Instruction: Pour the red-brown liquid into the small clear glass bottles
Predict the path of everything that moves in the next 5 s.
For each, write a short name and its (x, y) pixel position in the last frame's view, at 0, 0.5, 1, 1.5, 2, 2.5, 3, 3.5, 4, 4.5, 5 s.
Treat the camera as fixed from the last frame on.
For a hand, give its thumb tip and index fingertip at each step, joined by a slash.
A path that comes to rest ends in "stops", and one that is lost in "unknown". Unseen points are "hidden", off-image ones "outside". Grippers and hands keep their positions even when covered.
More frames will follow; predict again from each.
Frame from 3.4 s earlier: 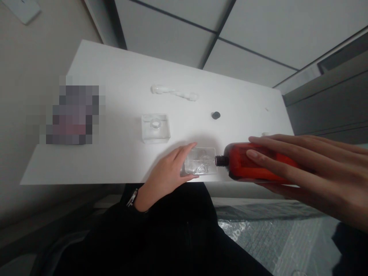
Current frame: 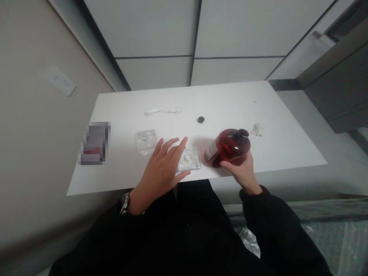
large red-brown bottle: (228, 148) (218, 152) (195, 155) (189, 160) (189, 163) stops
small square clear glass bottle: (188, 159) (180, 136) stops
small square clear glass bottle: (146, 140) (146, 140) (147, 141) (148, 153) (157, 156) stops
left hand: (187, 169)/(189, 138) (180, 145)/(179, 113) (152, 153)/(139, 133) (152, 168)/(139, 141) (157, 173)/(149, 139) (157, 176)/(152, 139) (155, 172)/(154, 138) (156, 173)/(157, 139) (158, 170)/(158, 138) (158, 170)/(158, 138) (161, 171)/(160, 139)
right hand: (217, 161)/(228, 138) (209, 166)/(217, 138) (189, 172)/(203, 147) (187, 176)/(193, 149) (186, 180)/(190, 151) (184, 182)/(189, 151) (184, 183)/(187, 152) stops

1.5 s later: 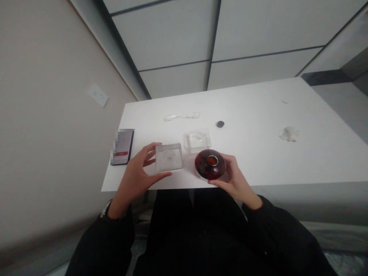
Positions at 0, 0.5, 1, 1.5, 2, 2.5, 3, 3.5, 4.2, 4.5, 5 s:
small square clear glass bottle: (169, 157) (179, 161) stops
left hand: (173, 172)/(161, 146) (179, 177)/(171, 144) (179, 180)/(174, 145) (178, 176)/(177, 144) (179, 178)/(180, 144) (182, 175)/(181, 144) (182, 175)/(180, 144) (185, 176)/(182, 145) (184, 174)/(180, 145) (185, 176)/(181, 147) (182, 175)/(180, 145)
right hand: (207, 182)/(213, 154) (206, 186)/(210, 156) (204, 188)/(208, 156) (204, 188)/(207, 157) stops

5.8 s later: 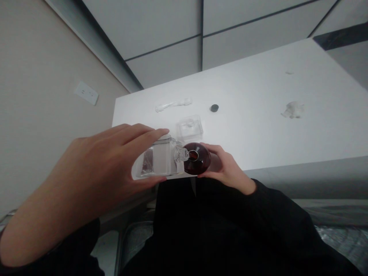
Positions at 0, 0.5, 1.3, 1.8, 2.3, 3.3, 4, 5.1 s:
large red-brown bottle: (198, 159) (200, 159) (221, 155) (231, 127) (232, 140) (221, 144) (210, 143) (204, 144)
small square clear glass bottle: (190, 127) (190, 127) (190, 127) (193, 131) (198, 149) (202, 153) stops
small square clear glass bottle: (160, 157) (164, 156) (158, 135) stops
left hand: (169, 176)/(163, 136) (165, 174)/(162, 133) (160, 145)/(151, 130) (201, 140)/(190, 108) (204, 160)/(189, 127) (201, 166)/(189, 139) stops
right hand: (196, 178)/(196, 145) (195, 179)/(195, 142) (214, 168)/(221, 137) (229, 143)/(238, 114) (231, 153)/(228, 125) (232, 158)/(209, 132) (228, 151)/(192, 133) (224, 150)/(186, 136)

